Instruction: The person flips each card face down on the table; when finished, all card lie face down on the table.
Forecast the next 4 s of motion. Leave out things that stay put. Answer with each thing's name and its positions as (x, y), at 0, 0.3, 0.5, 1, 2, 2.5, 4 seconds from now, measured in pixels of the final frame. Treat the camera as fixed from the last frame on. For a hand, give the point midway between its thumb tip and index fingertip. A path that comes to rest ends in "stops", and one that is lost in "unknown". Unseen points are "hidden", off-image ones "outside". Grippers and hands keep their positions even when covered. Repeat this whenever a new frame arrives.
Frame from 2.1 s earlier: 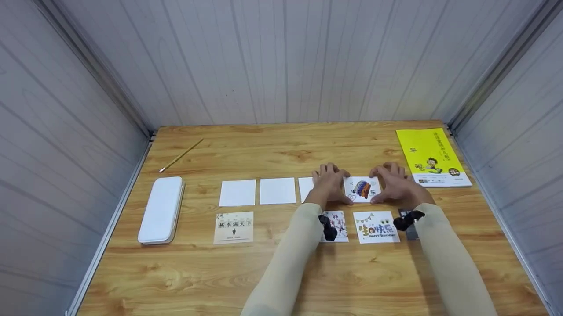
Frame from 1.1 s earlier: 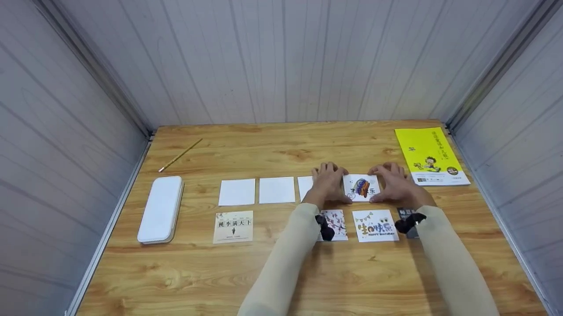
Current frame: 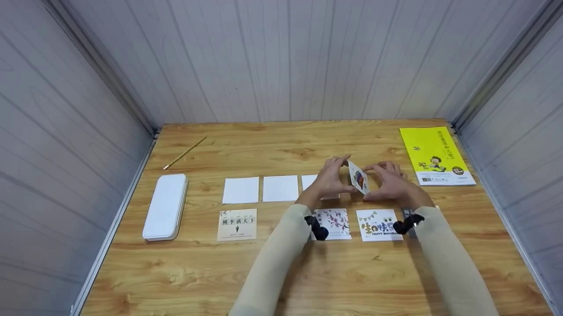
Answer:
left hand: (351, 170) (353, 170) (355, 171) (358, 172) (359, 175) (352, 185) (346, 184)
right hand: (360, 182) (357, 182) (357, 182) (359, 180) (366, 165) (374, 168) (371, 177)

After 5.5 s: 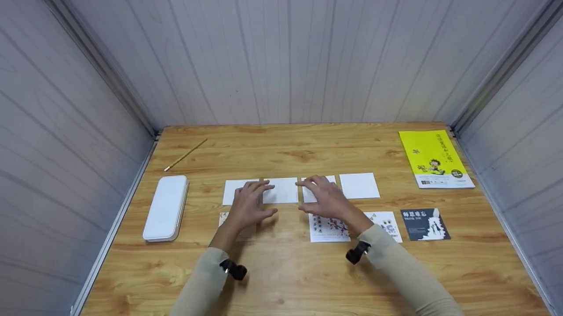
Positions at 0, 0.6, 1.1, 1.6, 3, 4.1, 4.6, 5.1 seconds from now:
left hand: (273, 196) (228, 211) (218, 225) (221, 223) (222, 225) (221, 219) (225, 215) (235, 217)
right hand: (294, 194) (255, 218) (244, 222) (246, 226) (247, 225) (245, 227) stops

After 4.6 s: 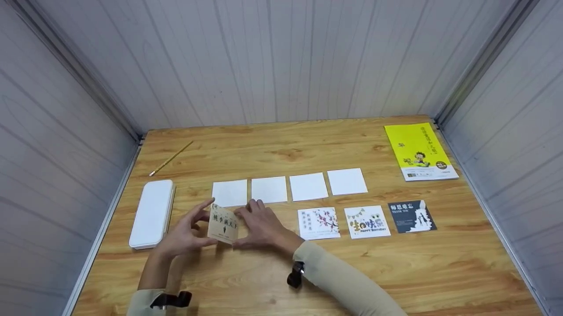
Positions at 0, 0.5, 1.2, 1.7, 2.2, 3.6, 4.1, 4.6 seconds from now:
beige card with Chinese characters: (223, 225) (227, 223) (231, 224) (233, 224) (235, 225) (227, 228) stops
left hand: (213, 218) (223, 219) (232, 220) (236, 224) (235, 224) (216, 233) (221, 228) (250, 218)
right hand: (231, 227) (231, 226) (232, 211) (225, 214) (228, 216) (240, 227) (242, 226) (262, 215)

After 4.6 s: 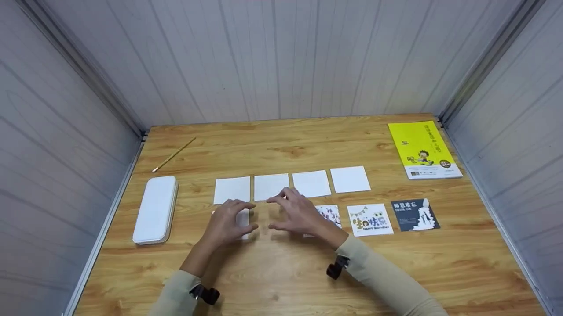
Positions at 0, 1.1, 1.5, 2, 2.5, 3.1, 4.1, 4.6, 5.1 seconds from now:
left hand: (253, 215) (302, 215) (303, 219) (303, 220) (305, 216) (308, 211) (315, 205) (319, 209) (319, 212)
right hand: (265, 212) (319, 216) (323, 219) (323, 219) (323, 218) (321, 218) (324, 202) (319, 204) (319, 205)

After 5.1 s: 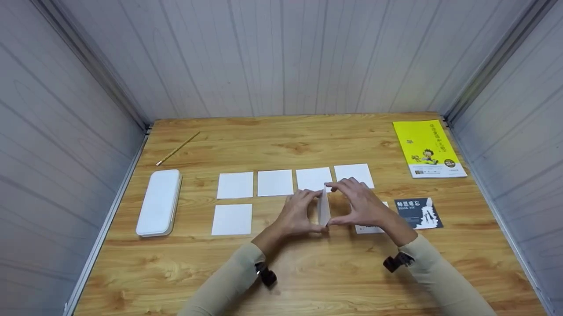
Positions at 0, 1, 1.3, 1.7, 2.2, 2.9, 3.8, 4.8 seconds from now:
left hand: (322, 209) (316, 215) (315, 217) (315, 217) (332, 208) (359, 211) stops
right hand: (323, 202) (334, 211) (333, 212) (332, 212) (346, 205) (374, 211) stops

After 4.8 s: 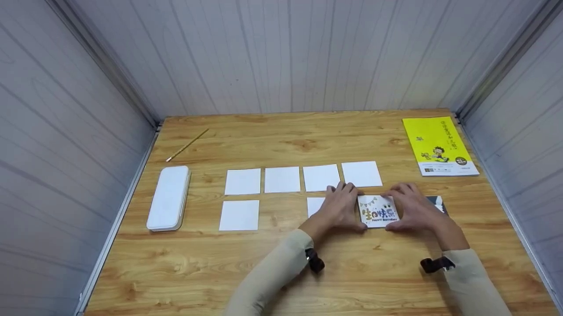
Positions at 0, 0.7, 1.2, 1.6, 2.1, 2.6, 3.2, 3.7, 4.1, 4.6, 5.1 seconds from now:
Happy Birthday card: (378, 212) (375, 206) (374, 204) (372, 202) (375, 201) (378, 200) (381, 201) (377, 207) stops
left hand: (362, 209) (365, 203) (373, 197) (373, 197) (374, 196) (371, 202) (370, 204) (364, 209) (362, 211) (368, 209) (398, 209)
right hand: (380, 210) (375, 208) (371, 206) (372, 203) (378, 188) (381, 189) (388, 191) (389, 200) (387, 202) (390, 199) (414, 197)

